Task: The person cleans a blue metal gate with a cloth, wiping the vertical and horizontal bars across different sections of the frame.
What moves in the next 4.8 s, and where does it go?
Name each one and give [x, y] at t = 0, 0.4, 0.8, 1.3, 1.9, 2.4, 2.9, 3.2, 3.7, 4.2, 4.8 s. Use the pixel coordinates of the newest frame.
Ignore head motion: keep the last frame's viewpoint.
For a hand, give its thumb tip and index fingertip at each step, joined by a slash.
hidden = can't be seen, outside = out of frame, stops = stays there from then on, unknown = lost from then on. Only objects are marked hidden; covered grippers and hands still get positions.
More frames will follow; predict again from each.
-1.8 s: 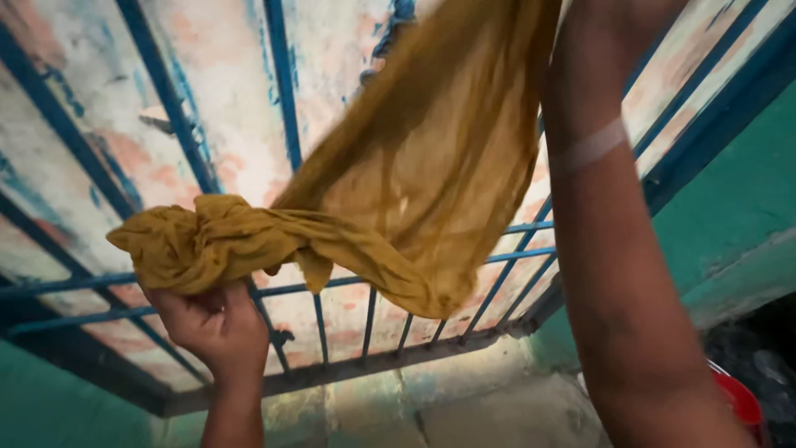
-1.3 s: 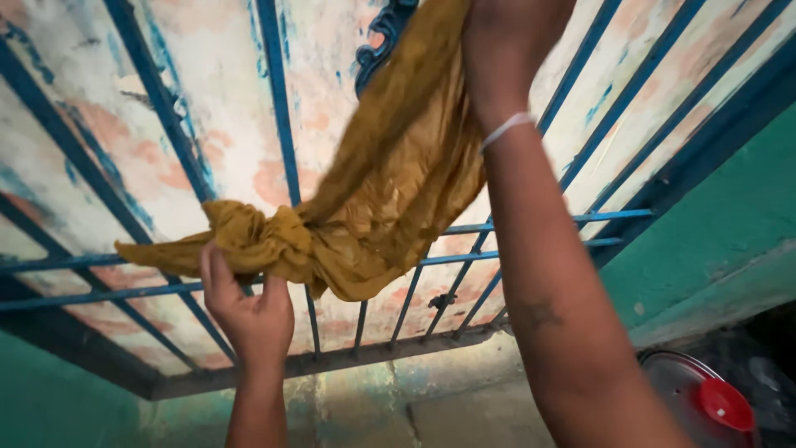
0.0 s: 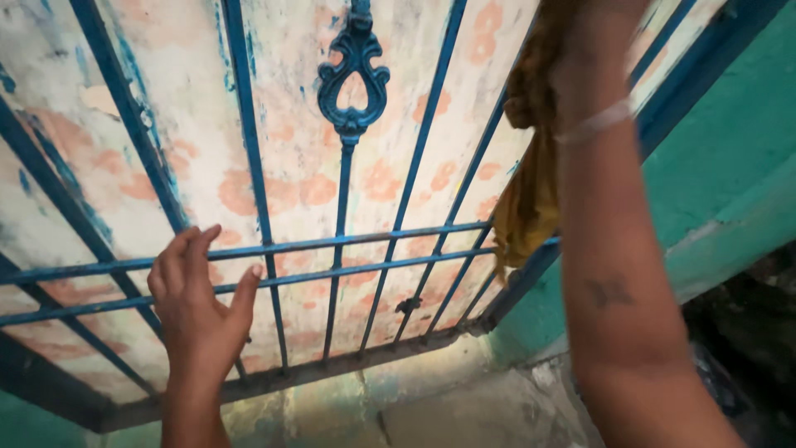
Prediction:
mustard yellow cloth: hidden [487, 125] [487, 217] [547, 170] [544, 138] [572, 199] [576, 173] [578, 158] [571, 257] [552, 277] [525, 271]
left hand: [254, 269]/[214, 229] [279, 256]/[236, 215] [336, 225]/[248, 183] [341, 250]/[255, 178] [346, 246]/[254, 178] [343, 245]/[254, 177] [344, 249]/[258, 184] stops

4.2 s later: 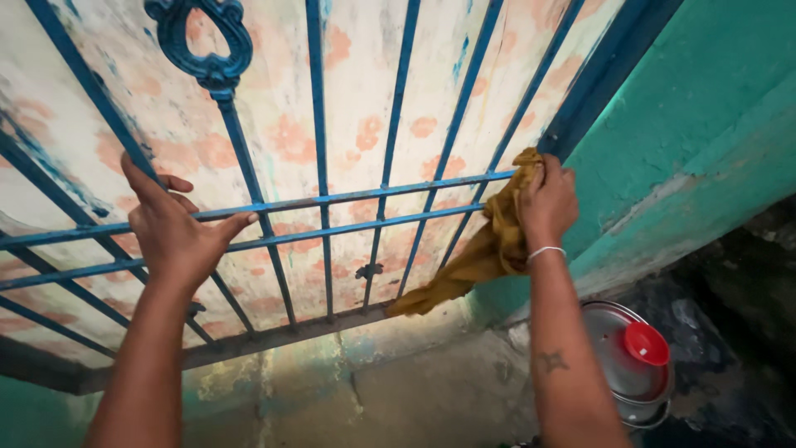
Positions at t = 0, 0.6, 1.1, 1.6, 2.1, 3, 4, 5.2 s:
mustard yellow cloth: [491, 243] [479, 237] [494, 238] [496, 242] [460, 243] [493, 239] [477, 249] [467, 263]
left hand: [248, 219]/[123, 150] [251, 218]/[130, 153] [247, 219]/[125, 152] [255, 218]/[132, 154] [249, 219]/[127, 153] [251, 218]/[128, 155] [247, 217]/[143, 160] [248, 217]/[136, 161]
right hand: [537, 162]/[538, 154] [539, 186]/[522, 174] [531, 176]/[529, 175] [526, 173]/[537, 161] [495, 179]/[506, 165] [541, 182]/[542, 177] [507, 175]/[515, 164] [493, 212]/[499, 200]

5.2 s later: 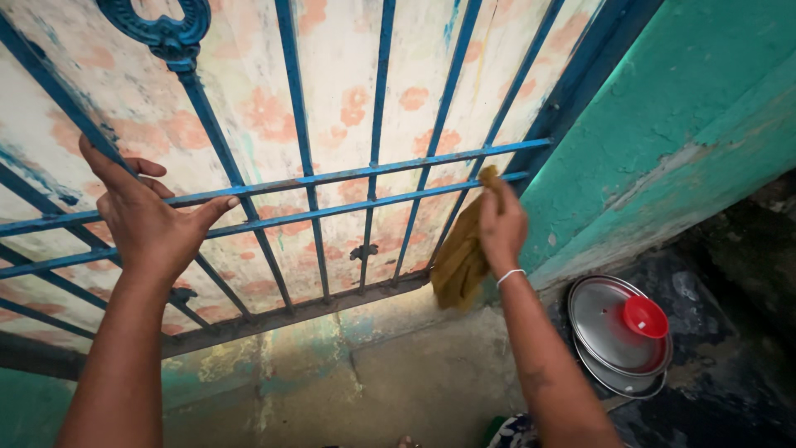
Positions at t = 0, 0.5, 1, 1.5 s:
mustard yellow cloth: [463, 249] [443, 245] [549, 238] [453, 304]
left hand: [225, 205]/[88, 147] [225, 206]/[105, 145] [228, 201]/[97, 144] [221, 201]/[83, 154]
right hand: [490, 194]/[496, 181] [504, 186]/[492, 182] [613, 232]/[584, 204] [492, 235]/[503, 235]

